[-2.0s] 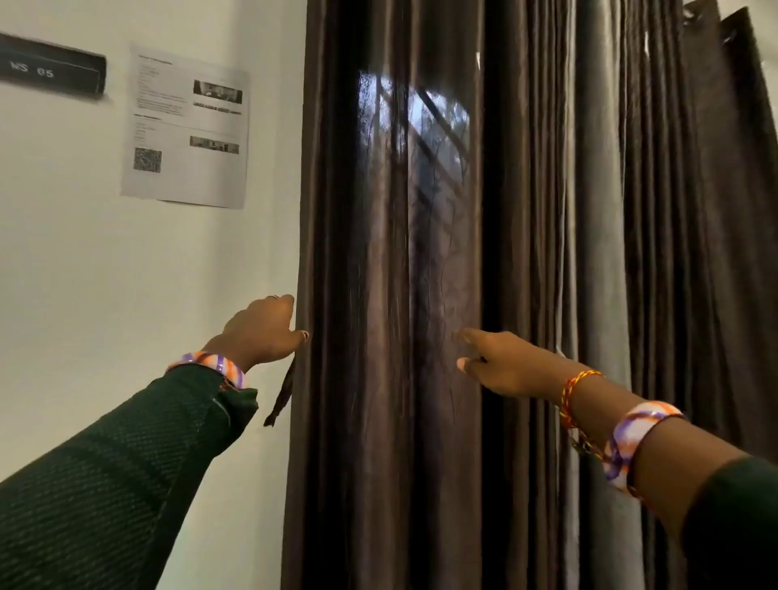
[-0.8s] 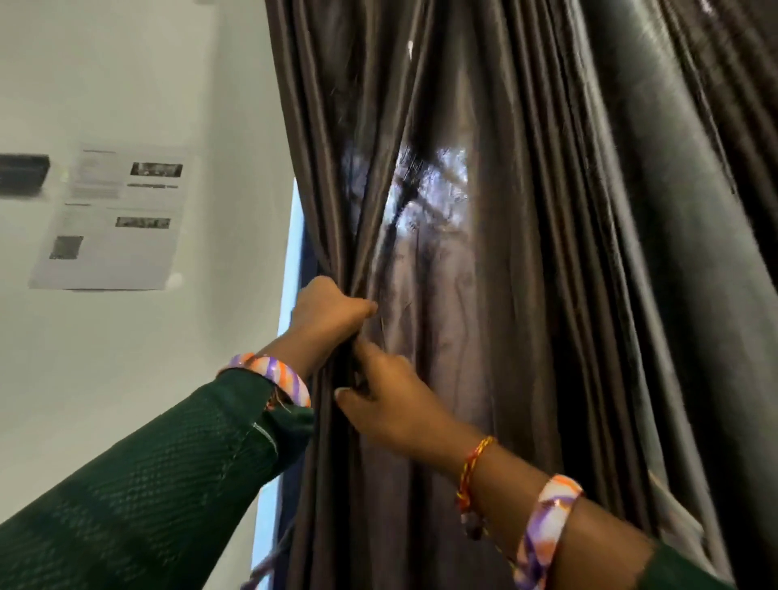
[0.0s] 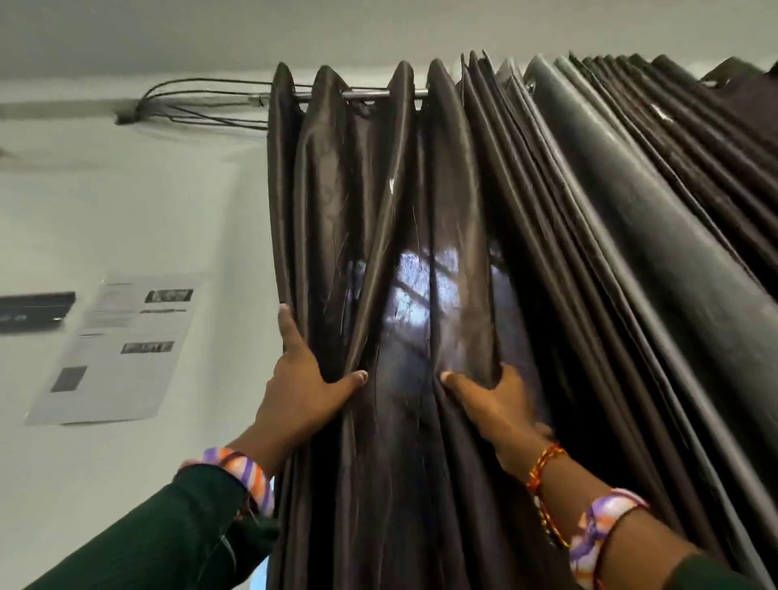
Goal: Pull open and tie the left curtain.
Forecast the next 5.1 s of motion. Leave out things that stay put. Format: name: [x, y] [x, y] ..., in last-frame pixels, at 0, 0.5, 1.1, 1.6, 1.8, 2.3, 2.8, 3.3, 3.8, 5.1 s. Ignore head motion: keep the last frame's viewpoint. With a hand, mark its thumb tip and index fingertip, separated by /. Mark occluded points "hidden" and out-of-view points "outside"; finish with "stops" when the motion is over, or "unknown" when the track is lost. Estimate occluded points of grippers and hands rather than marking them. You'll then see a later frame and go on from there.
dark brown curtain: [389, 401] [268, 374] [198, 355] [254, 364] [270, 374] [319, 390] [143, 372] outside [55, 385] [243, 532]
left hand: [363, 372]/[279, 297] [236, 358]/[230, 370] [199, 290]/[207, 311] [226, 333]/[196, 275] [251, 334]/[245, 319] [287, 383]/[288, 377] [112, 357]/[130, 333] outside [44, 365]/[66, 354] outside
right hand: [427, 370]/[476, 365] [309, 355]/[339, 311] [186, 342]/[179, 328] [309, 340]/[362, 316] [316, 359]/[365, 311] [352, 419]/[385, 340] [184, 377]/[194, 307] [26, 377]/[43, 306] [82, 406]/[110, 333] outside/[282, 519]

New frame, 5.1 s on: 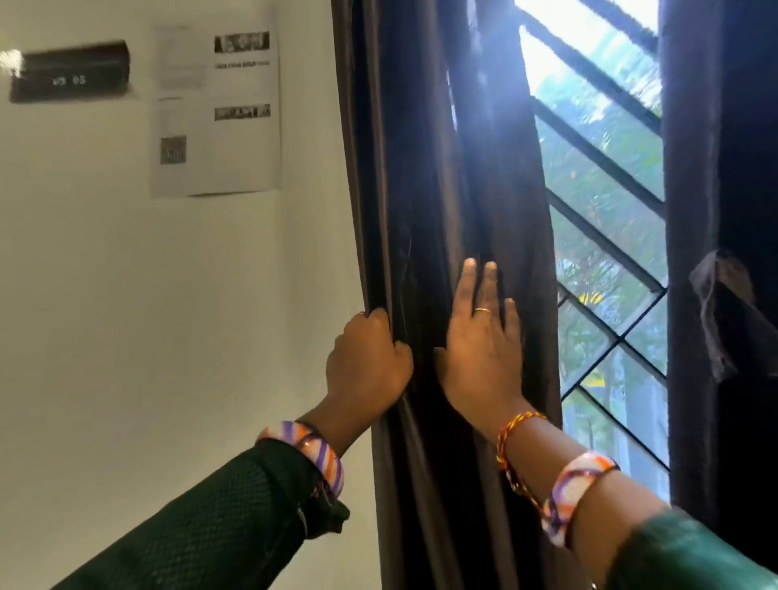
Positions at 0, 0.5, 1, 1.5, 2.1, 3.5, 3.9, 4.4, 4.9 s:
dark brown curtain: [444, 268] [426, 332] [428, 396] [402, 428] [419, 418] [454, 422] [458, 419] [449, 420] [380, 401]
left hand: [403, 327]/[391, 323] [360, 409]/[364, 427] [354, 449]/[349, 471] [287, 484]/[273, 501] [395, 495]/[388, 496] [483, 524]/[449, 495] [439, 531]/[398, 541] outside/[522, 568] [384, 520]/[392, 499]
right hand: [445, 344]/[475, 259] [453, 439]/[447, 372] [347, 570]/[369, 470] outside/[509, 447] outside/[467, 509] [481, 444]/[457, 461] [491, 454]/[467, 472] [473, 453]/[434, 419] [310, 479]/[346, 464]

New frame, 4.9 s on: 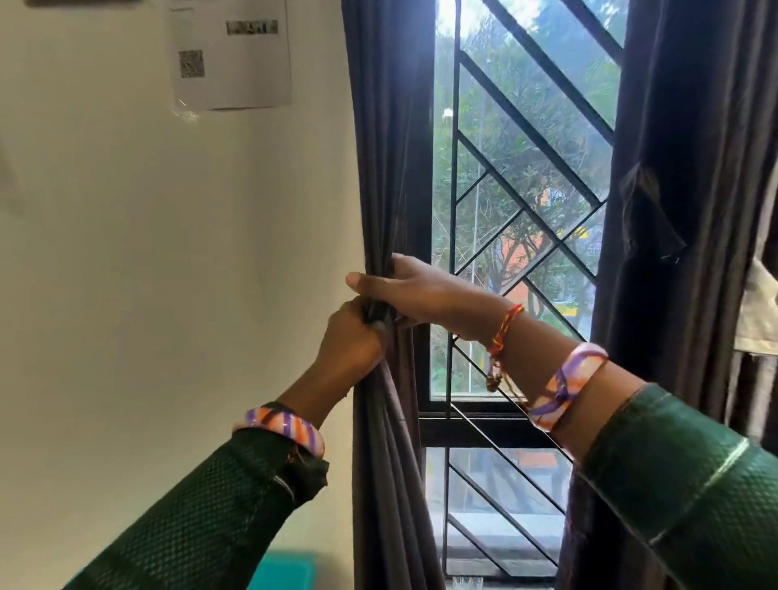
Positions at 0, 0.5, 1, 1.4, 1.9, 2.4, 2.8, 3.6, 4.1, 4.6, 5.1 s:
dark brown curtain: [381, 249] [361, 283] [350, 291] [368, 295] [379, 267] [384, 256] [367, 254] [326, 237] [302, 228] [295, 263] [314, 268]
left hand: [382, 317]/[386, 312] [326, 350]/[355, 340] [318, 330]/[314, 315] [340, 317]/[306, 328] [382, 311]/[374, 312] [392, 295]/[389, 276] [368, 293]/[368, 293] [301, 273]/[297, 268] [239, 268]/[240, 248] [258, 298]/[253, 312] [271, 279]/[259, 308]
right hand: [346, 276]/[361, 284] [386, 317]/[377, 346] [396, 312]/[389, 324] [433, 283]/[435, 283] [399, 289]/[392, 289] [393, 279]/[386, 300] [360, 286]/[340, 298] [291, 255]/[294, 260] [230, 237]/[250, 245] [259, 295]/[258, 309] [261, 304]/[271, 316]

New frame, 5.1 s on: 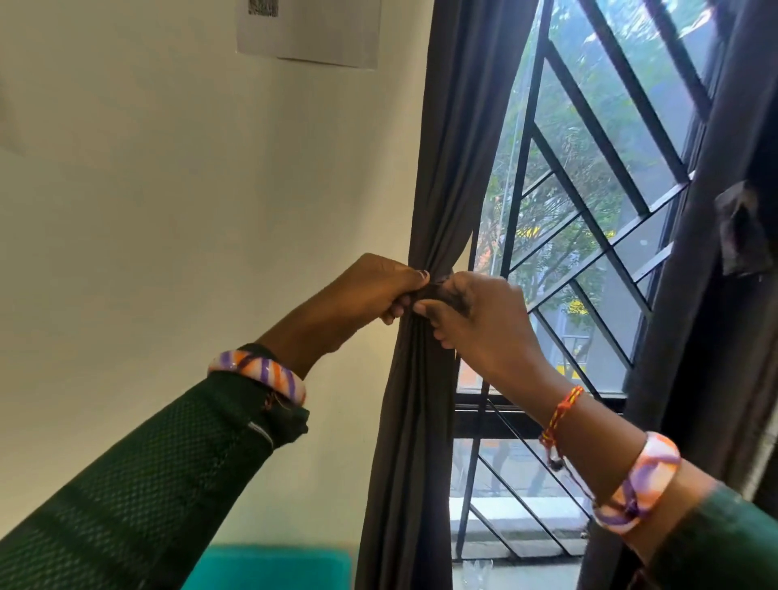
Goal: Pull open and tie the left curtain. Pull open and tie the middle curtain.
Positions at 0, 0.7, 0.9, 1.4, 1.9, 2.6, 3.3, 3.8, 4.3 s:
dark brown curtain: [435, 258] [422, 267] [435, 268] [476, 267] stops
dark brown curtain: [705, 316] [705, 316] [705, 316] [705, 316] [705, 316] outside [754, 18] outside outside
left hand: [424, 268]/[417, 301] [410, 275]/[403, 269] [426, 272]/[419, 266] [763, 284]/[728, 271] outside outside outside outside outside
right hand: [415, 296]/[431, 310] [443, 304]/[455, 325] [464, 300]/[476, 312] [756, 279]/[754, 280] outside outside outside outside outside

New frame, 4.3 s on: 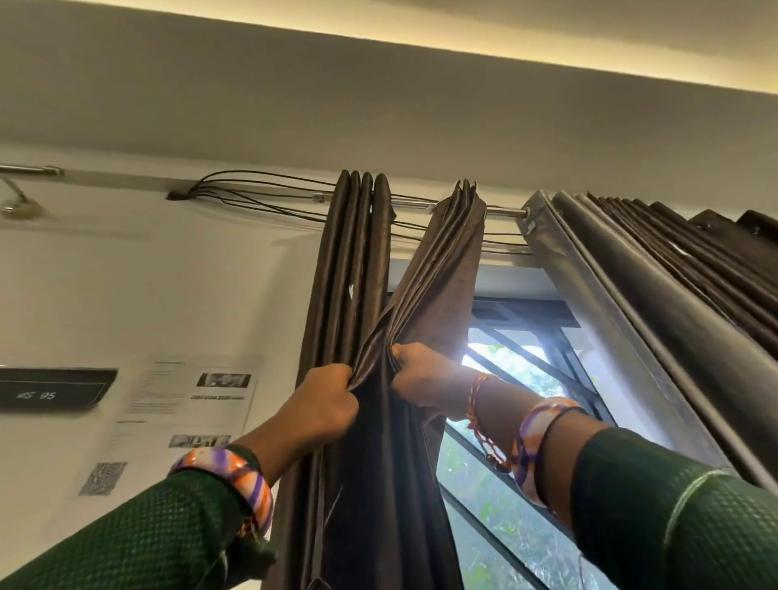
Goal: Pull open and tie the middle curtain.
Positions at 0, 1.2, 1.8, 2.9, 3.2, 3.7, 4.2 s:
dark brown curtain: [389, 408] [601, 523] outside outside outside outside outside
left hand: [342, 389]/[359, 387] [555, 522]/[544, 464] outside unknown
right hand: [399, 384]/[379, 372] [576, 504]/[560, 420] outside unknown

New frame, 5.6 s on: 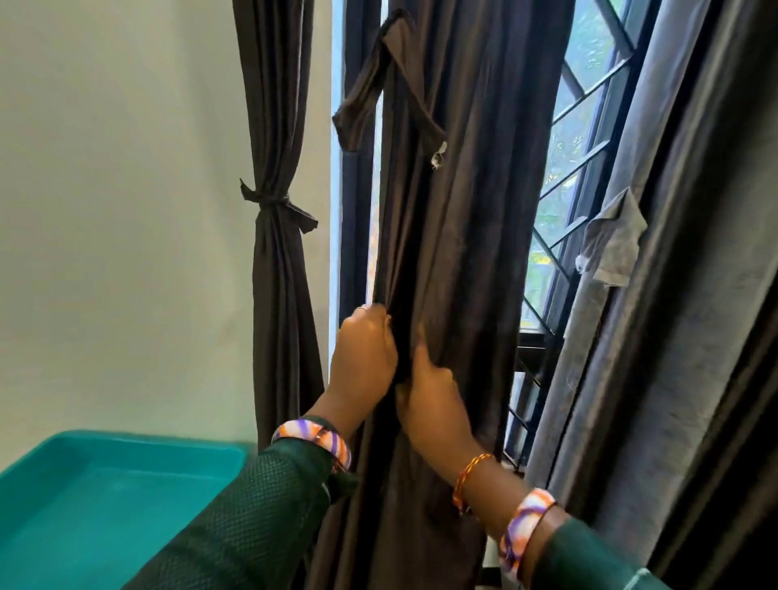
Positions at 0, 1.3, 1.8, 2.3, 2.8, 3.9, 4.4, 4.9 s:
dark brown curtain: [456, 231] [461, 217] [436, 224] [440, 195] [449, 120] [458, 9] [526, 65] [635, 72]
left hand: [377, 312]/[381, 330] [445, 313]/[442, 332] [421, 312]/[418, 335] [450, 315]/[434, 317] [479, 37]/[438, 93] outside [487, 33]/[445, 5] [608, 19]/outside
right hand: [407, 375]/[426, 306] [444, 374]/[474, 308] [417, 401]/[420, 328] [434, 218]/[465, 161] [445, 217]/[449, 157] [491, 50]/[488, 41] outside/[599, 10] outside

